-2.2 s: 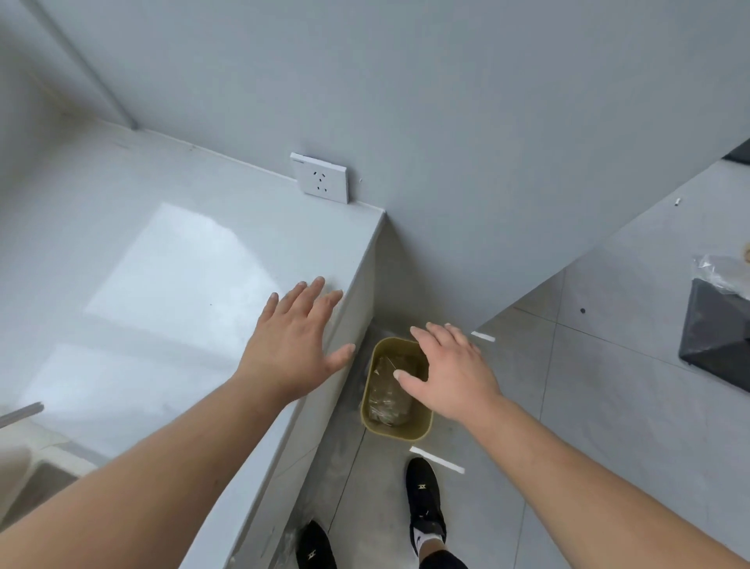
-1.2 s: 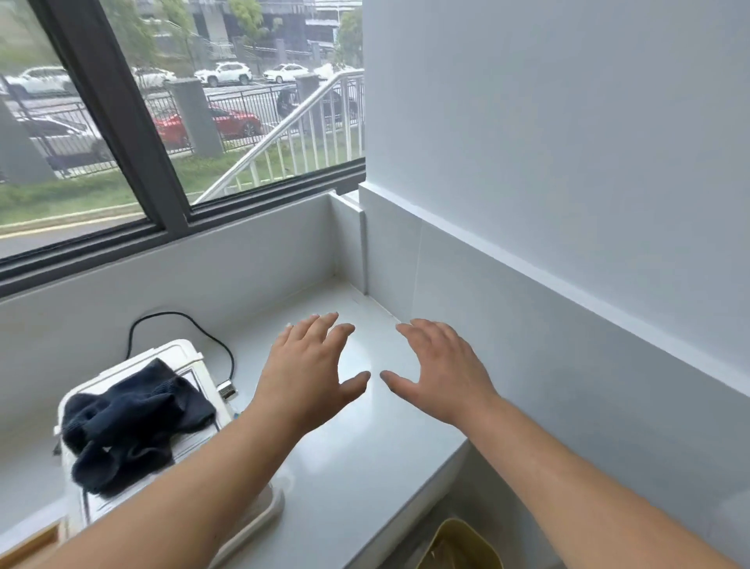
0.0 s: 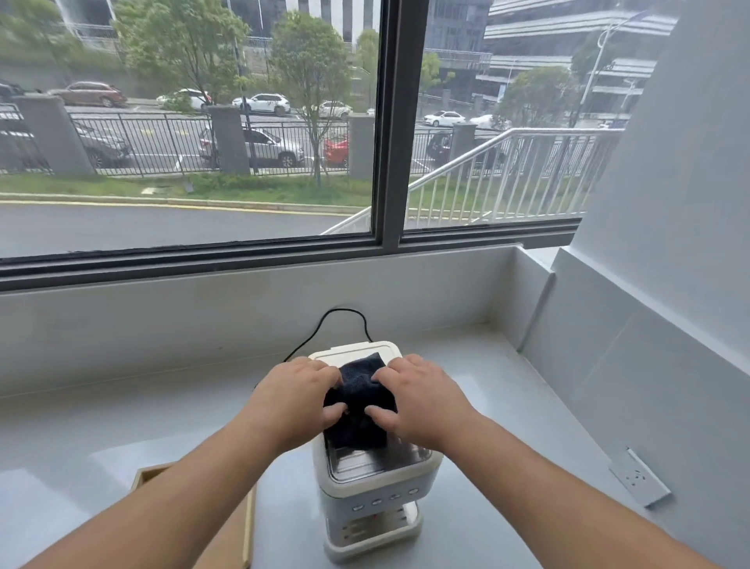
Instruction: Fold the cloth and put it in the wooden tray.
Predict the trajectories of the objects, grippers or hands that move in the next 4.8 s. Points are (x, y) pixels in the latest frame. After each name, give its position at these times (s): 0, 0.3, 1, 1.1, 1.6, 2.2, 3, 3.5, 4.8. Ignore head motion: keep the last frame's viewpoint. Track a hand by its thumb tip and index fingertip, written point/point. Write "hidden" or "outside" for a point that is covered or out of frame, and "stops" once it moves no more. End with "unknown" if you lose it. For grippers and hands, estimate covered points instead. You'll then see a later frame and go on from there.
dark navy cloth: (357, 401) (365, 407) (376, 348) (372, 348) (298, 359) (211, 392) (167, 323) (185, 366) (189, 364)
left hand: (344, 404)/(337, 389) (343, 396)/(333, 380) (370, 346)/(351, 298) (378, 342)/(353, 295) (225, 322)/(243, 328) (116, 315)/(130, 350) (18, 360)/(83, 376) (28, 326)/(56, 341) (47, 349)/(47, 348)
right hand: (368, 407)/(379, 381) (365, 368)/(374, 375) (364, 261)/(369, 282) (353, 259)/(362, 281) (257, 317)/(300, 300) (152, 311)/(164, 343) (57, 226)/(14, 259) (166, 317)/(165, 321) (220, 319)/(214, 318)

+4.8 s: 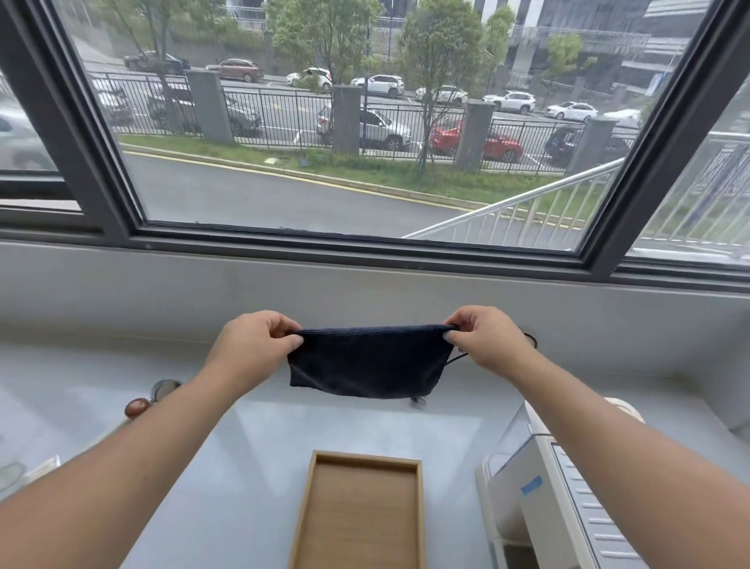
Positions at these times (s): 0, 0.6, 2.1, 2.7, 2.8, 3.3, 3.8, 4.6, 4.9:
dark navy cloth: (369, 360) (380, 349) (367, 369) (377, 361) (379, 361) (373, 369) (374, 361) (375, 431) (369, 475)
left hand: (296, 336)/(298, 335) (289, 363)/(287, 367) (357, 315)/(380, 318) (343, 349)/(349, 340) (346, 354)/(328, 326) (343, 367)/(340, 349) (342, 338)/(339, 338) (348, 431)/(347, 414) (342, 466)/(339, 460)
right hand: (446, 337)/(444, 335) (422, 290)/(420, 290) (439, 309)/(371, 352) (405, 340)/(398, 322) (404, 336)/(415, 308) (405, 354)/(395, 329) (403, 336)/(393, 334) (397, 421)/(395, 411) (392, 470)/(395, 461)

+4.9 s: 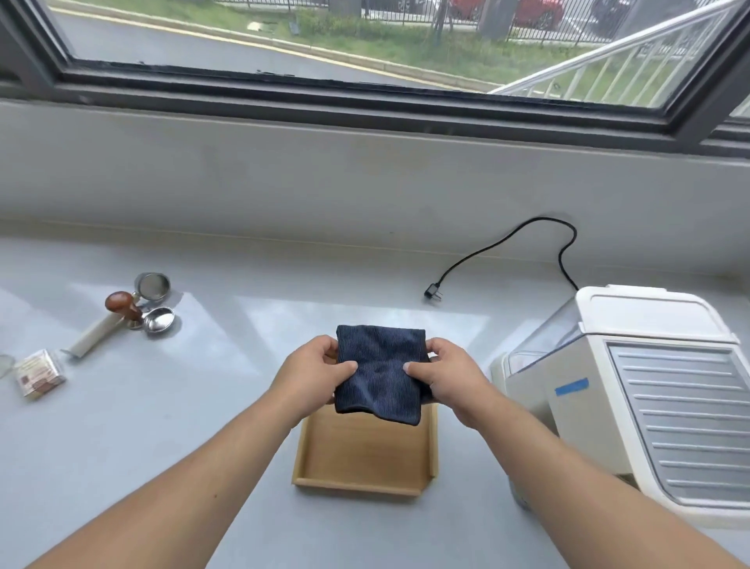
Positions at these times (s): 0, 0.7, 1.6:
dark navy cloth: (381, 372) (371, 414) (371, 418)
left hand: (351, 362)/(347, 356) (345, 406)/(333, 403) (359, 427)/(347, 382)
right hand: (407, 367)/(409, 358) (396, 410)/(402, 403) (388, 428)/(394, 393)

